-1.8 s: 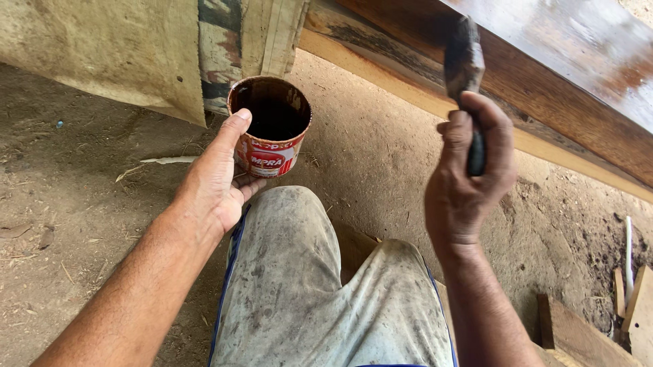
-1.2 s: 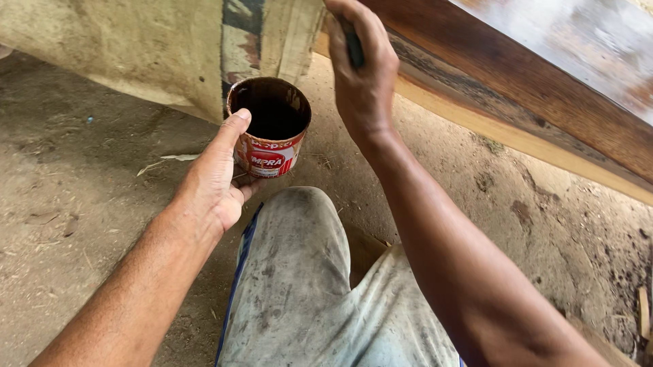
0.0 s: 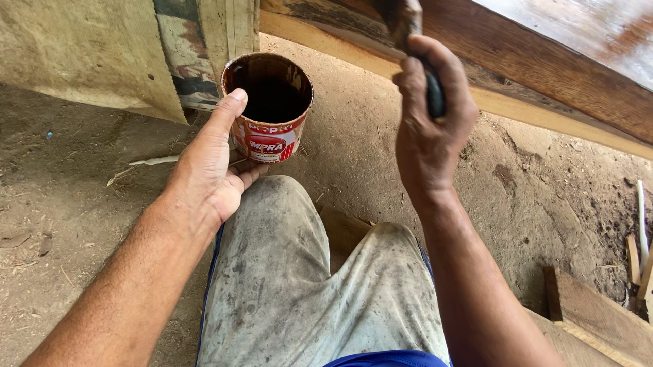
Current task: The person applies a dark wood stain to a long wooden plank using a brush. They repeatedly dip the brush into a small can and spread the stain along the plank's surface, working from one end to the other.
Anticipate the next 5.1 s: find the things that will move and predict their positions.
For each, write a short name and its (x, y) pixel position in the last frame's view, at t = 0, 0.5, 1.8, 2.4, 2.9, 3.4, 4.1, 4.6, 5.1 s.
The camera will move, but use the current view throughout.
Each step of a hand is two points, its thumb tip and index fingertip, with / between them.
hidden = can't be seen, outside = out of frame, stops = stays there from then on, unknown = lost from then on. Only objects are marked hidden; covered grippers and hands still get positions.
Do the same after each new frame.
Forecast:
red and white wood stain can: (267, 107) (271, 110) (327, 111) (367, 121) (397, 140) (411, 139) (419, 152) (422, 156) (432, 159)
paintbrush with dark handle: (415, 46) (388, 22) (555, 139) (579, 169) (514, 137) (629, 188) (647, 214) outside hidden
left hand: (239, 96)/(240, 107) (242, 96)/(240, 110) (308, 98)/(294, 104) (357, 112)/(317, 124) (399, 127)/(358, 133) (411, 127)/(361, 136) (429, 138)/(375, 143) (433, 145)/(376, 152) (443, 153)/(382, 157)
right hand: (411, 67)/(415, 47) (386, 41)/(385, 24) (547, 151)/(548, 140) (581, 185)/(585, 175) (499, 160)/(521, 144) (624, 201)/(632, 188) outside outside unknown

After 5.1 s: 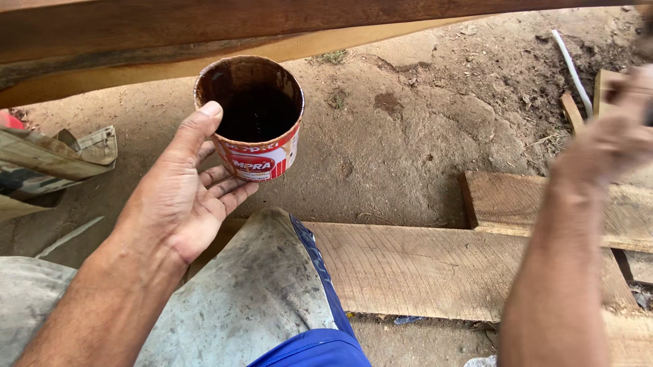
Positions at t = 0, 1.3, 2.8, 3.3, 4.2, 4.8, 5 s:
red and white wood stain can: (250, 118) (3, 143) outside outside outside outside outside
paintbrush with dark handle: hidden (267, 39) outside outside outside outside outside
left hand: (212, 116)/(218, 139) outside outside outside outside outside outside

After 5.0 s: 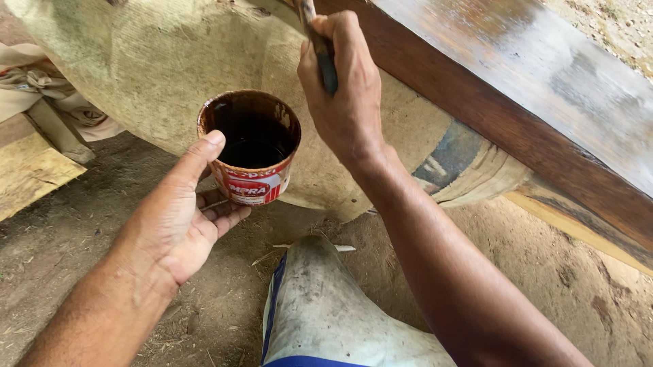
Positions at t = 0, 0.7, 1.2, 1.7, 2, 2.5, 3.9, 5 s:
red and white wood stain can: (250, 147) (286, 139) (281, 143) (281, 147) (282, 150) (274, 149) (231, 144) (225, 145)
paintbrush with dark handle: (313, 29) (333, 110) (320, 125) (332, 133) (328, 144) (331, 146) (308, 12) hidden
left hand: (217, 136)/(227, 146) (259, 140)/(245, 146) (255, 144)/(248, 153) (254, 146)/(258, 149) (253, 146)/(256, 153) (248, 144)/(254, 151) (186, 139)/(201, 157) (183, 133)/(196, 150)
right hand: (321, 49)/(331, 36) (341, 94)/(339, 95) (328, 120)/(330, 120) (341, 125)/(341, 127) (342, 126)/(341, 130) (349, 143)/(352, 143) (297, 23)/(293, 16) unknown

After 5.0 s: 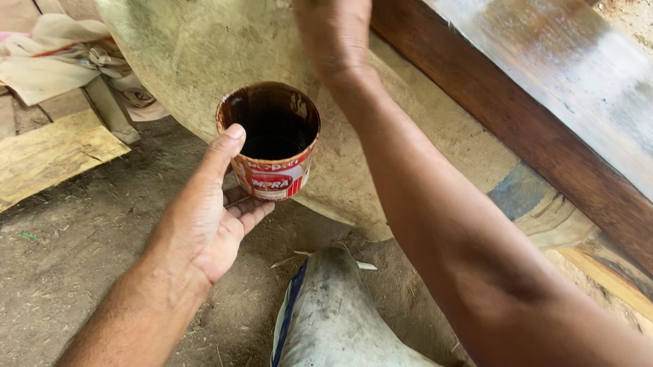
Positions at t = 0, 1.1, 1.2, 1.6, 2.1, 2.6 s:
red and white wood stain can: (269, 141) (287, 137) (296, 136) (295, 138) (297, 142) (283, 138)
paintbrush with dark handle: hidden (407, 62) (401, 35) (445, 91) (426, 65) (449, 87)
left hand: (235, 126)/(239, 142) (259, 122)/(254, 132) (265, 126)/(253, 140) (270, 124)/(262, 135) (272, 127)/(267, 134) (256, 128)/(256, 138)

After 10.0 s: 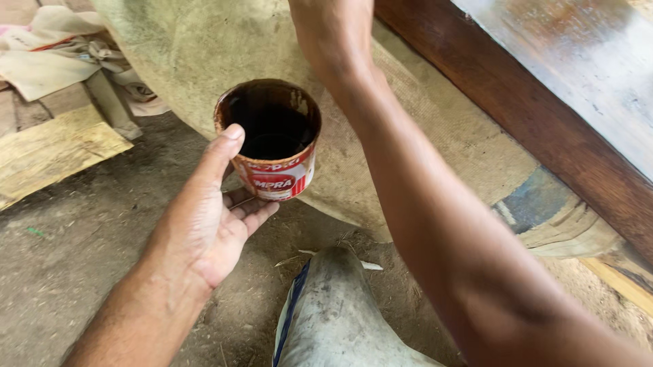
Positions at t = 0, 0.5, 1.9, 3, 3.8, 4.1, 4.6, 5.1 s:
red and white wood stain can: (268, 140) (268, 140) (325, 140) (329, 146) (322, 154) (324, 155) (310, 158) (311, 151)
paintbrush with dark handle: hidden hidden (519, 67) hidden (576, 159) (510, 129) (373, 41) (452, 97)
left hand: (227, 136)/(235, 152) (234, 134)/(228, 149) (295, 137)/(291, 145) (291, 140)/(292, 147) (289, 149)/(298, 150) (289, 148)/(299, 148) (272, 153)/(284, 158) (276, 146)/(283, 150)
right hand: outside/(305, 3) outside/(310, 12) (531, 41)/(513, 35) (491, 35)/(483, 36) (568, 164)/(557, 153) (512, 142)/(507, 131) (354, 22)/(360, 37) (449, 117)/(453, 107)

